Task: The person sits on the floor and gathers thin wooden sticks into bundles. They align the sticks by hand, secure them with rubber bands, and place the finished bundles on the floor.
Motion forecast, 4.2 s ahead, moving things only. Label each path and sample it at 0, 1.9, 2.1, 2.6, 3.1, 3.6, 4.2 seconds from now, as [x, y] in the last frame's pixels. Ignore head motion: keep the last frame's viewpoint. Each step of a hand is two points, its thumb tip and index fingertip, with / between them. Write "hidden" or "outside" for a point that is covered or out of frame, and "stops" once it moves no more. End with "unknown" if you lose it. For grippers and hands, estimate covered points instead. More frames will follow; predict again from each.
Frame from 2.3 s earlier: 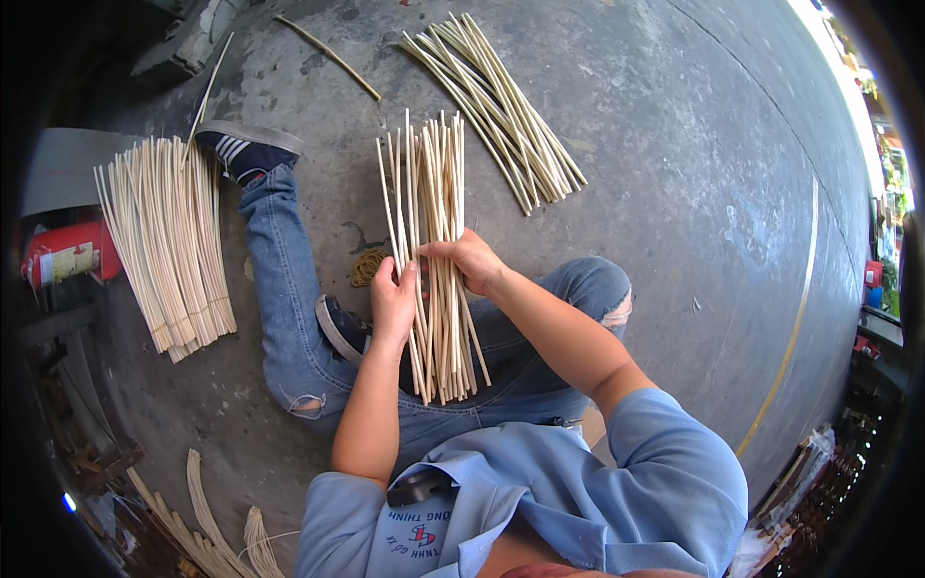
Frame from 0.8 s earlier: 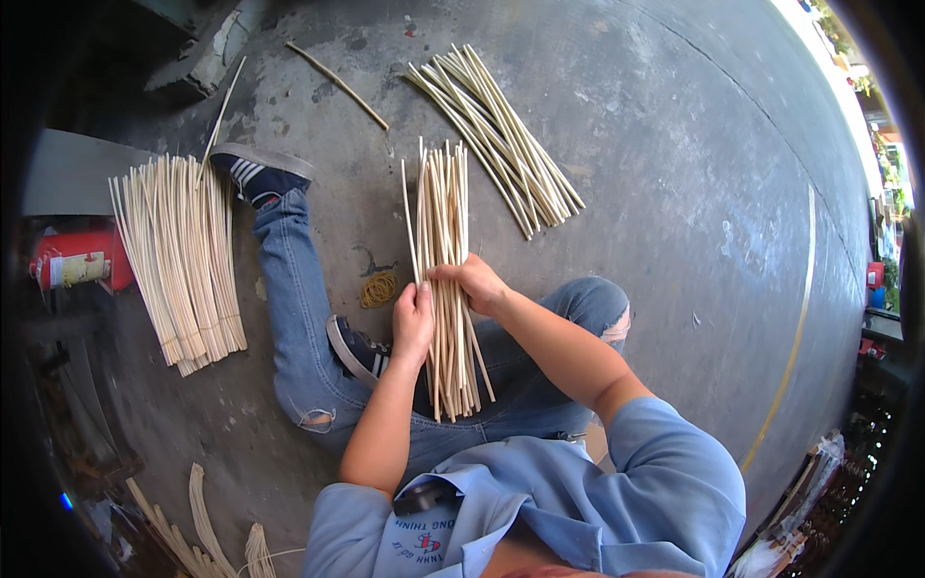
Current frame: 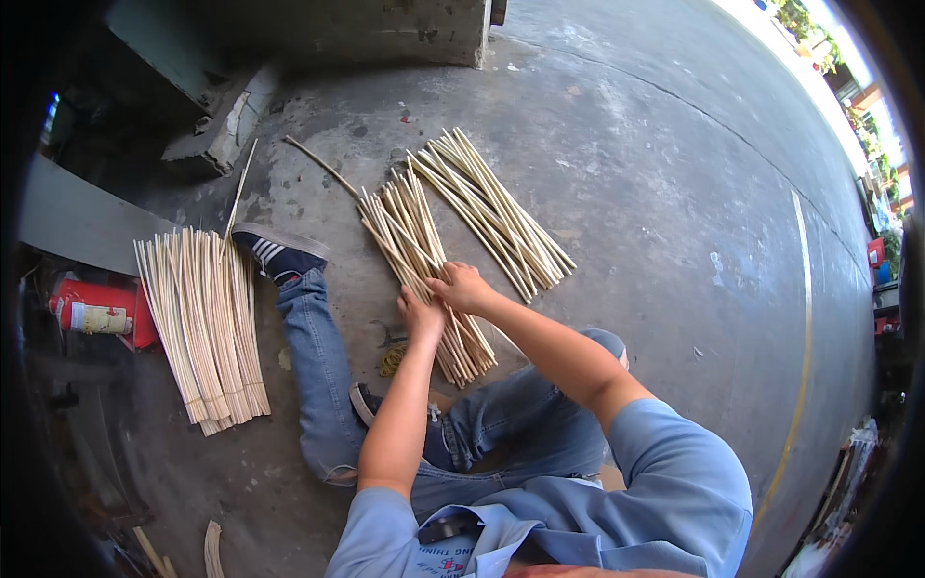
large bundle of thin wooden sticks: [428, 280] [479, 286] stops
small bundle of pale wooden sticks: [494, 211] [444, 323] [446, 322] [440, 324] [420, 329] [436, 327] [418, 330]
handful of a few wooden sticks: hidden hidden hidden [464, 324] [477, 307] [473, 321] [493, 318]
left hand: [441, 286]/[401, 285] [469, 374]/[469, 366] [469, 375]/[463, 364] [454, 362]/[459, 364] [444, 365]/[443, 364] [456, 364]/[453, 355] [437, 359]/[440, 356]
right hand: [426, 282]/[449, 262] [458, 342]/[457, 340] [453, 340]/[460, 334] [454, 329]/[451, 329] [469, 307]/[458, 316] [449, 335]/[450, 334] [467, 313]/[464, 320]

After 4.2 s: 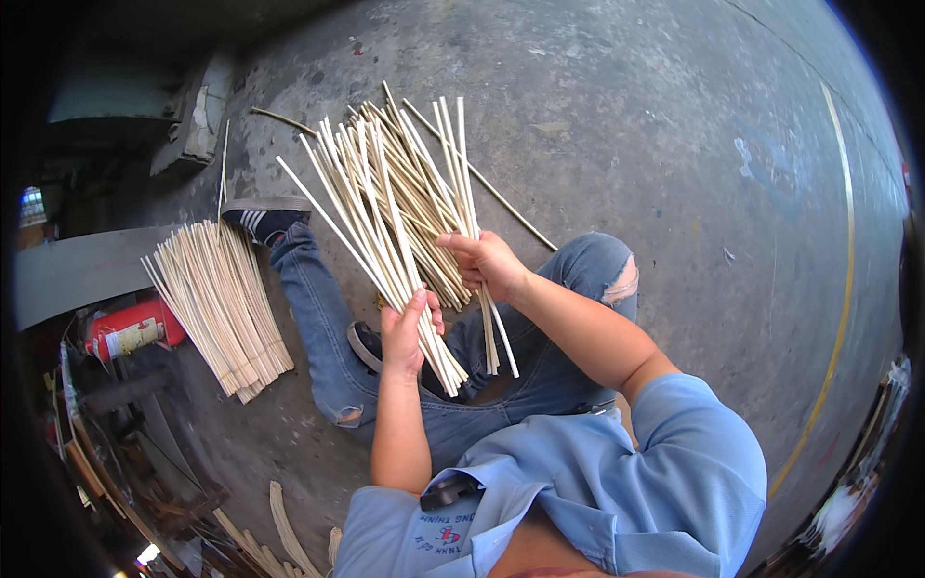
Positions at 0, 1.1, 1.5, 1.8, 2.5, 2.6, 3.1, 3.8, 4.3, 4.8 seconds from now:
small bundle of pale wooden sticks: [390, 266] [406, 259] [409, 258] [407, 258] [361, 265] [339, 262] [446, 92] [441, 77] [368, 217] [367, 273]
handful of a few wooden sticks: [473, 238] [456, 238] [456, 236] [455, 236] [471, 203] [491, 171] hidden hidden [461, 185] [458, 184]
left hand: [421, 291]/[426, 286] [434, 285]/[440, 280] [435, 286]/[443, 284] [435, 287]/[443, 284] [398, 288]/[407, 288] [376, 276]/[384, 279] [464, 107]/[466, 116] [471, 94]/[470, 99] [401, 238]/[401, 236] [402, 279]/[403, 277]
right hand: [442, 238]/[443, 246] [428, 266]/[428, 262] [428, 268]/[428, 261] [429, 268]/[428, 262] [451, 205]/[451, 209] [472, 170]/[475, 174] [440, 198]/[448, 190] [453, 180]/[459, 171] [455, 186]/[461, 179] [452, 186]/[461, 181]

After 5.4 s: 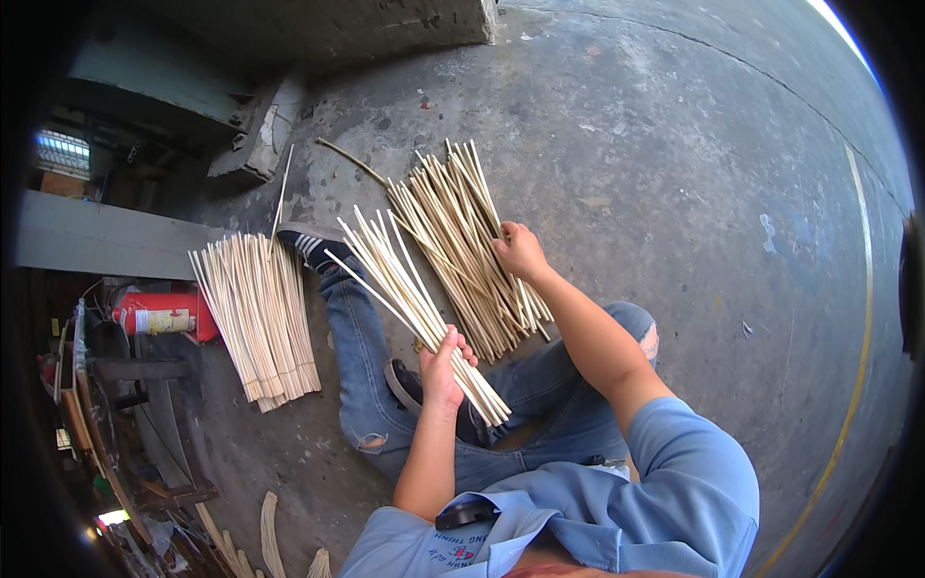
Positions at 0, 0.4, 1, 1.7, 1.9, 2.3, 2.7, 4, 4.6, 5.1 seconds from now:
large bundle of thin wooden sticks: [460, 257] [460, 257] [460, 257] [480, 251] [466, 256] [472, 257] [480, 238] [466, 281] stops
small bundle of pale wooden sticks: [423, 319] [425, 320] [549, 190] [577, 200] stops
left hand: [452, 329]/[452, 327] [452, 330]/[452, 329] [508, 278]/[497, 266] [457, 283]/[440, 284] [458, 284]/[439, 287] [492, 271]/[493, 272] [499, 265]/[485, 256] [482, 309]/[487, 301] stops
right hand: [494, 240]/[502, 224] [499, 236]/[509, 222] [541, 209]/[544, 205] [515, 234]/[536, 231] [502, 249]/[523, 248] [477, 267]/[493, 285] [477, 257]/[476, 266] [479, 281]/[486, 287] [493, 280]/[488, 294] [493, 273]/[495, 282]

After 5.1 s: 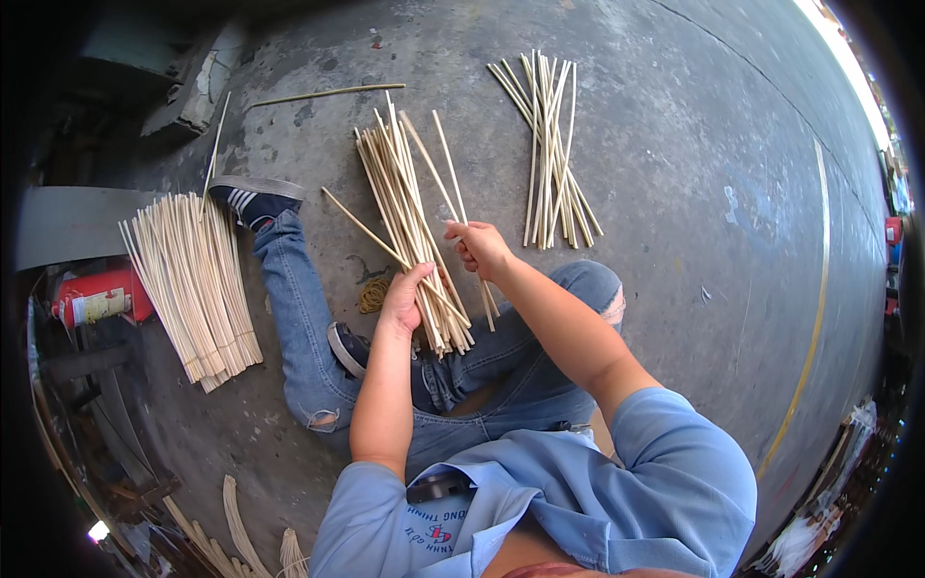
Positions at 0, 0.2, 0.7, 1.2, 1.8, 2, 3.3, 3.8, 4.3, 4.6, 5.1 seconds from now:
right hand: [441, 227]/[444, 236] [422, 249]/[432, 252] [447, 233]/[443, 240] [427, 250]/[434, 254] [432, 245]/[435, 252] [427, 252]/[435, 254] [430, 253]/[430, 257] [425, 259]/[429, 262] stops

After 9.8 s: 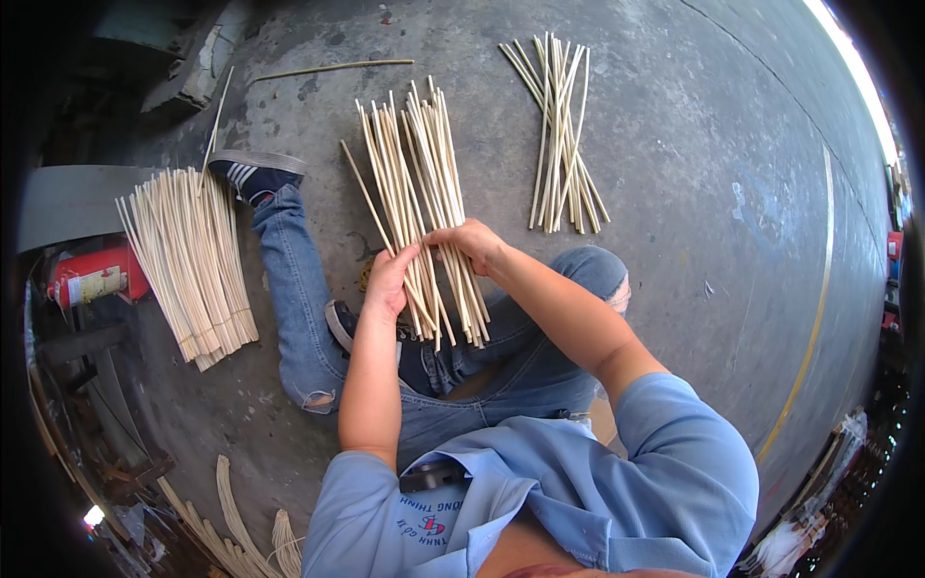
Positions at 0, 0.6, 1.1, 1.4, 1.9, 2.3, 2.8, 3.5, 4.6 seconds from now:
left hand: [415, 244]/[422, 235] [429, 246]/[429, 239] [417, 243]/[424, 236] [425, 246]/[423, 235] [416, 239]/[423, 242] [421, 244]/[422, 237] [429, 247]/[424, 236] [435, 246]/[431, 243] [413, 243]/[420, 245]

